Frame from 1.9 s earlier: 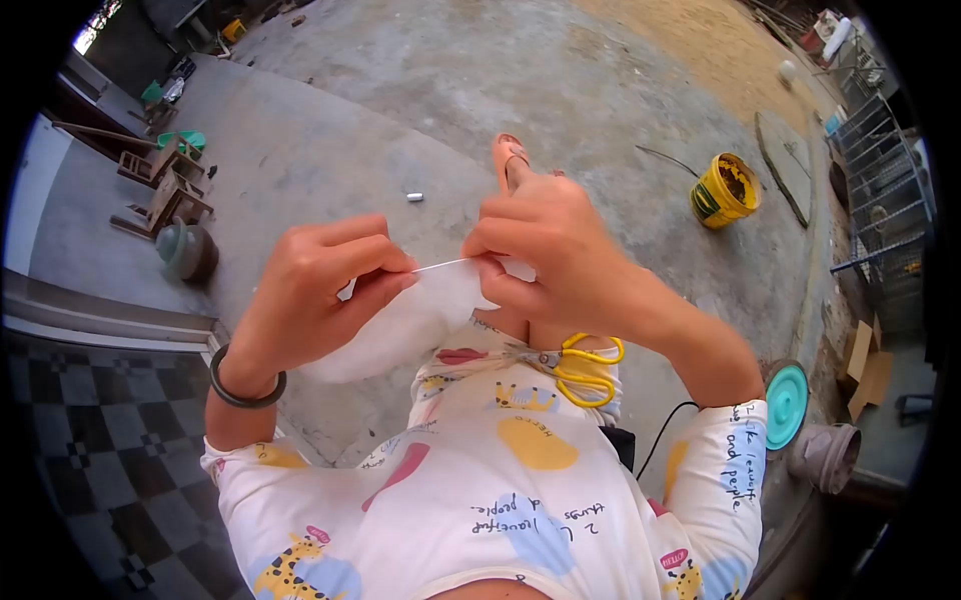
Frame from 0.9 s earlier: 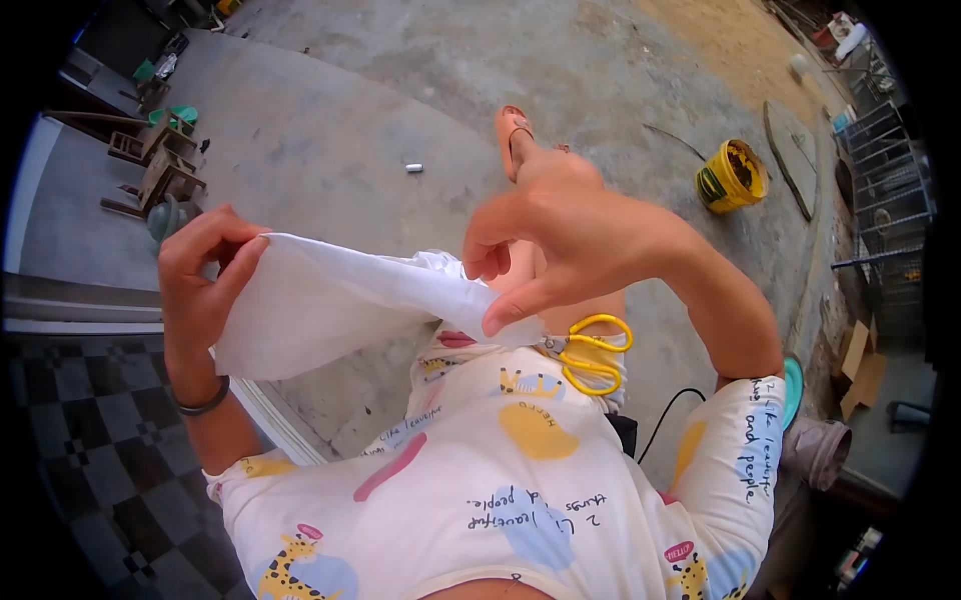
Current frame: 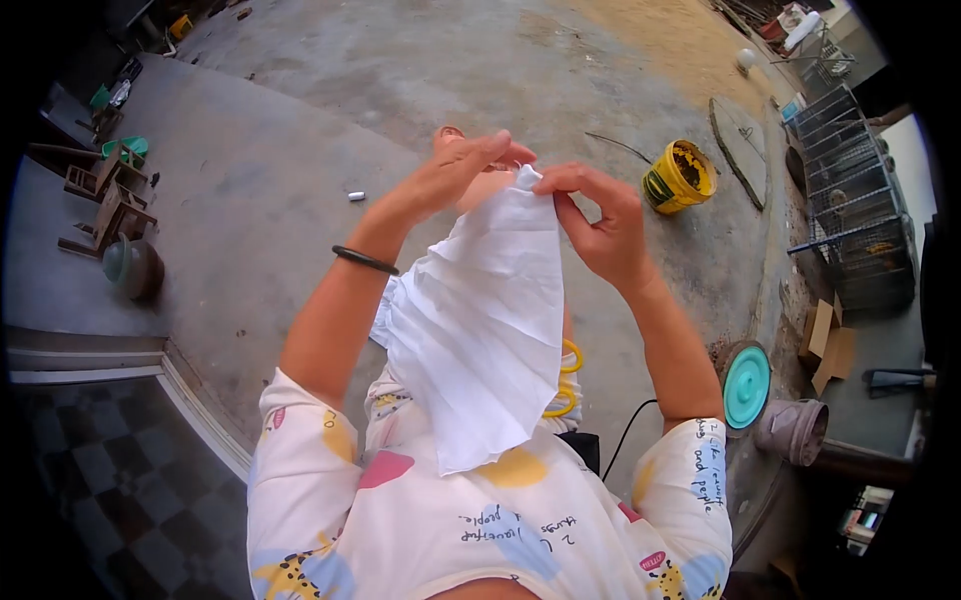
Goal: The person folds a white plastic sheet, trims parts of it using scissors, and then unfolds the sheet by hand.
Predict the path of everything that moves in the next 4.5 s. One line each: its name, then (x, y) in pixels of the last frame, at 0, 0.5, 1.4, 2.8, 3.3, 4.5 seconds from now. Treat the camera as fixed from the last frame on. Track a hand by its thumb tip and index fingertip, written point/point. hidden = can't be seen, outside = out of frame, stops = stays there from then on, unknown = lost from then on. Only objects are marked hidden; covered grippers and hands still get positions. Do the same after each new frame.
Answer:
white sheet: (483, 318) (509, 315) (498, 322) (493, 320) (493, 324) (484, 303)
left hand: (516, 146)/(525, 160) (529, 212)/(529, 192) (523, 221)/(525, 209) (487, 256)/(485, 238) (500, 272)/(496, 256) (452, 264)/(431, 244)
right hand: (556, 194)/(543, 186) (566, 214)/(567, 193) (546, 228)/(544, 214) (556, 252)/(542, 241) (565, 251)/(561, 237) (521, 262)/(527, 248)

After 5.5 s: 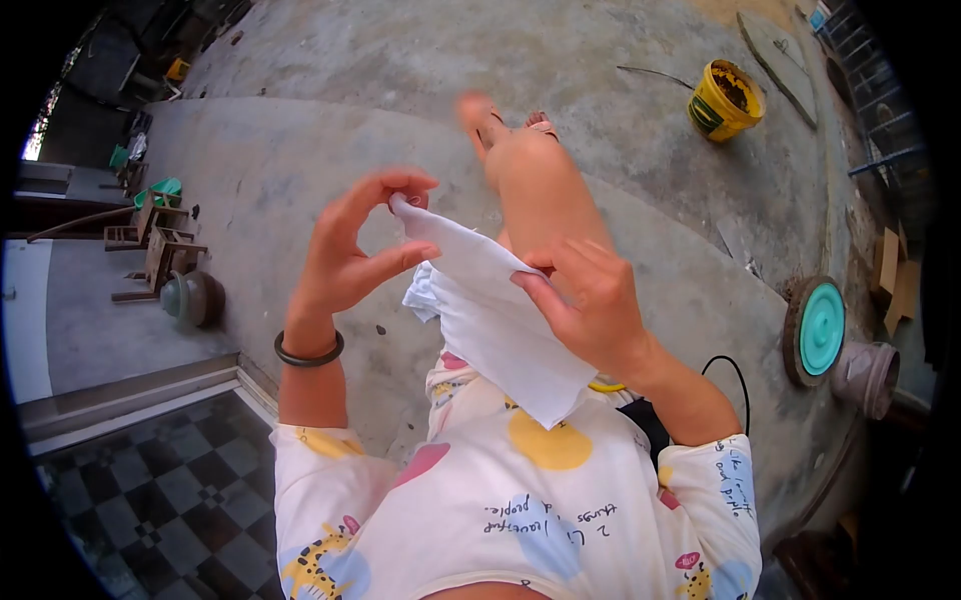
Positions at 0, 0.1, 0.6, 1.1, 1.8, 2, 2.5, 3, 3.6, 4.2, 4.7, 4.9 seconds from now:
white sheet: (495, 312) (497, 314) (511, 302) (518, 297) (540, 315) (546, 323) (571, 313) (572, 282) (549, 198) (520, 149) (516, 181) (509, 185)
yellow-handled scissors: (601, 382) (601, 382) (601, 382) (601, 382) (601, 382) (601, 382) (601, 382) (601, 382) (601, 382) (601, 382) (580, 337) (579, 340)
left hand: (434, 231)/(424, 204) (440, 237)/(431, 191) (497, 215)/(570, 172) (496, 194)/(521, 177) (489, 205)/(504, 200) (468, 199)/(484, 194) (426, 185)/(440, 173) (472, 229)/(484, 50) (493, 86)/(493, 85) (563, 209)/(557, 164) (516, 222)/(526, 168) (531, 233)/(509, 198)
right hand: (524, 277)/(533, 268) (527, 273)/(536, 266) (542, 242)/(550, 236) (554, 231)/(559, 226) (566, 241)/(576, 234) (579, 246)/(591, 237) (620, 249)/(631, 238) (637, 241)/(637, 231) (605, 164)/(600, 142) (614, 201)/(611, 204) (607, 364)/(597, 337) (610, 357)/(591, 324)

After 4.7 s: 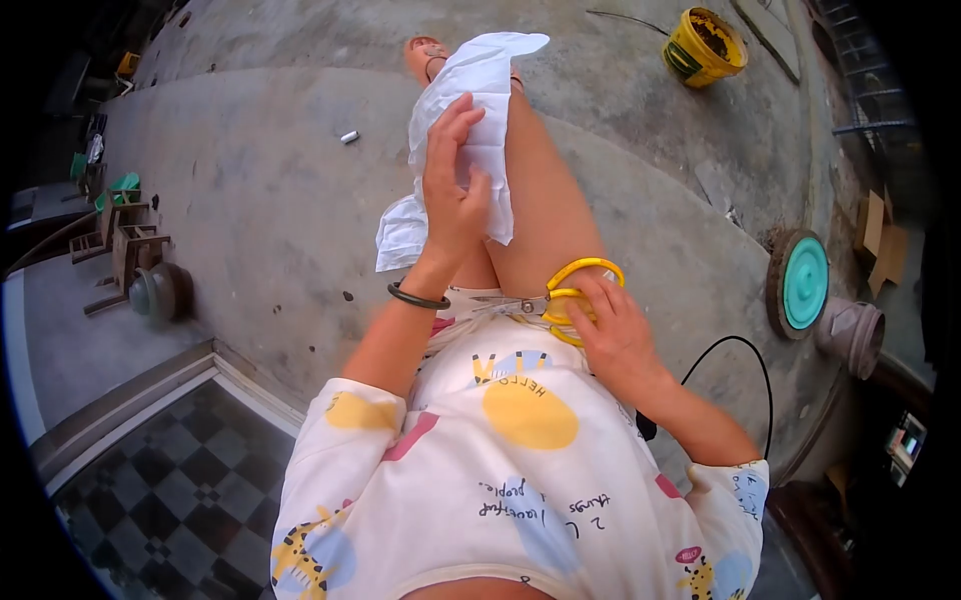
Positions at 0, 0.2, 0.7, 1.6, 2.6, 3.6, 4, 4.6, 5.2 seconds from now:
white sheet: (468, 127) (463, 133) (450, 134) (519, 147) (540, 138) (544, 129) stops
yellow-handled scissors: (553, 306) (551, 310) (599, 329) (666, 300) (666, 243) (653, 242) (659, 210) (654, 214) (651, 212)
left hand: (472, 174)/(479, 111) (491, 185)/(463, 147) (483, 206)/(469, 189) (558, 257)/(568, 242) (573, 254)/(574, 228) unknown
right hand: (585, 328)/(573, 300) (588, 320)/(565, 286) (583, 364)/(592, 289) (647, 318)/(612, 297) (655, 266)/(604, 276) (637, 260)/(589, 273) (654, 227)/(578, 241) (643, 237)/(575, 244) (642, 233)/(577, 257)

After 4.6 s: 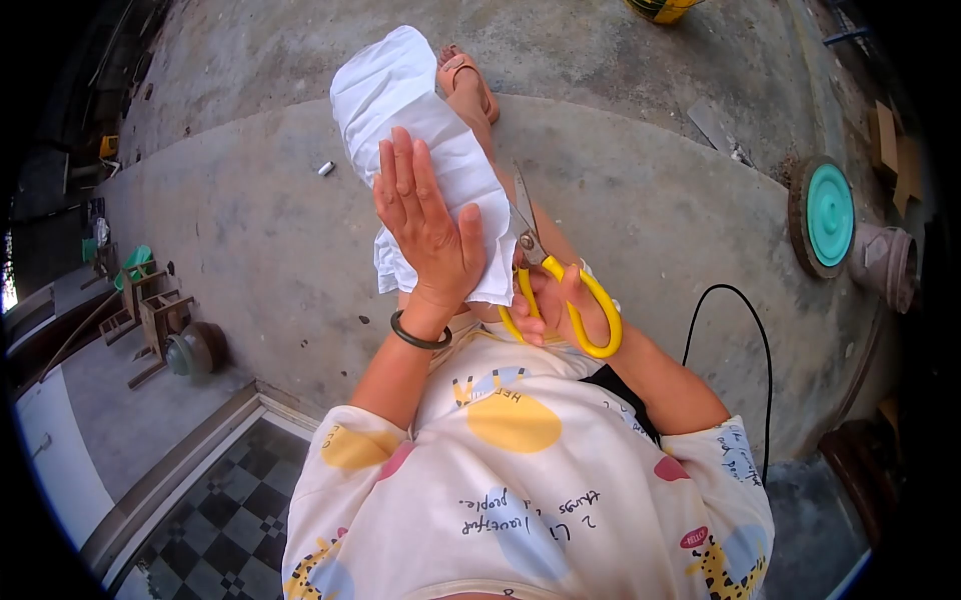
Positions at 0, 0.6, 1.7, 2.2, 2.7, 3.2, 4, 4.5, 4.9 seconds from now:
white sheet: (432, 156) (434, 154) (430, 147) (430, 145) (425, 143) (416, 142) (415, 137) (416, 133) (420, 126)
yellow-handled scissors: (541, 262) (538, 258) (528, 231) (531, 234) (525, 214) (519, 218) (519, 225) (520, 199) (514, 191)
right hand: (578, 257)/(508, 274) (579, 249)/(512, 288) (582, 207)/(488, 251) (576, 221)/(493, 268) (576, 182)/(487, 233) (553, 206)/(483, 246) (531, 223)/(504, 249) (557, 181)/(484, 234) (535, 178)/(504, 224)

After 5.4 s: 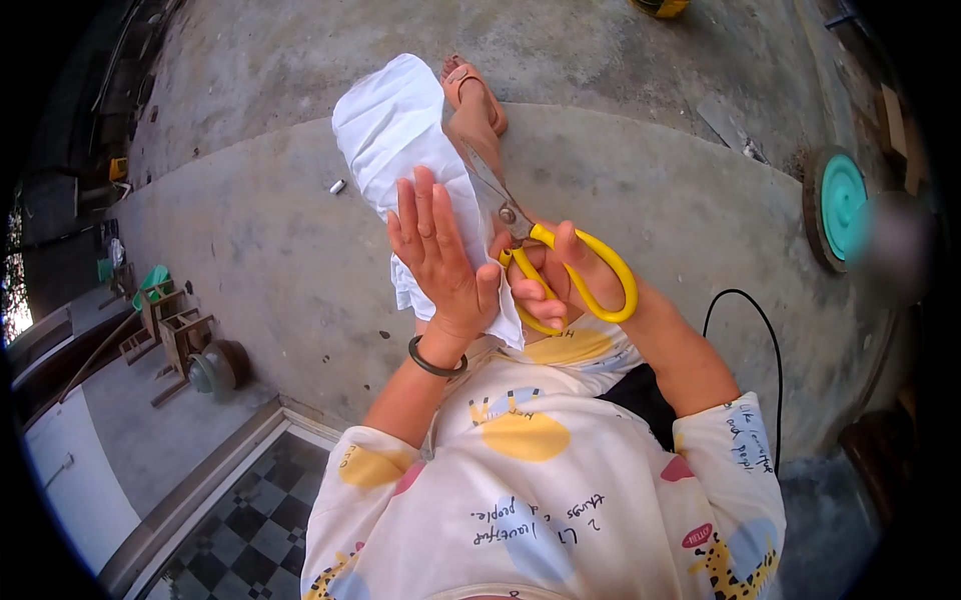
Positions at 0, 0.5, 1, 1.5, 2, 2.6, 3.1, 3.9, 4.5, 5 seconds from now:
white sheet: (420, 170) (417, 169) (426, 171) (426, 169) (429, 168) (432, 162) (432, 156) (427, 151) (429, 146) hidden
yellow-handled scissors: (527, 234) (519, 220) (502, 232) (500, 227) (507, 228) (507, 229) (504, 206) (503, 191) (498, 185) (503, 181)
right hand: (574, 216)/(493, 261) (562, 195)/(483, 251) (537, 212)/(468, 256) (542, 209)/(468, 254) (568, 201)/(468, 252) (564, 199)/(473, 261) (558, 170)/(465, 234) (564, 144)/(464, 204) (563, 144)/(453, 206) (557, 148)/(474, 200)

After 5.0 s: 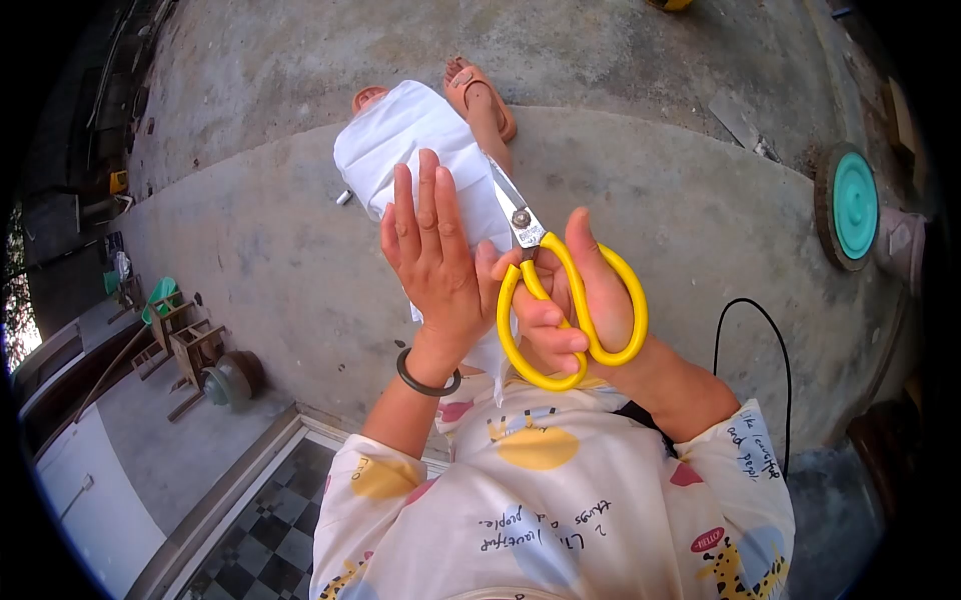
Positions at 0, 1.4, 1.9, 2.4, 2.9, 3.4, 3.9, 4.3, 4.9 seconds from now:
white sheet: hidden (447, 233) (445, 248) (472, 305) (492, 306) (482, 295) (471, 297) (472, 298) (468, 304)
yellow-handled scissors: (533, 247) (587, 277) (524, 230) (575, 357) (609, 308) (623, 314) (622, 338) (615, 336) (574, 319)
right hand: (590, 206)/(503, 272) (620, 273)/(557, 296) (502, 249)/(521, 199) (544, 390)/(554, 340) (590, 324)/(599, 280) (610, 343)/(591, 308) (630, 380)/(592, 340) (612, 375)/(589, 339) (583, 371)/(545, 326)

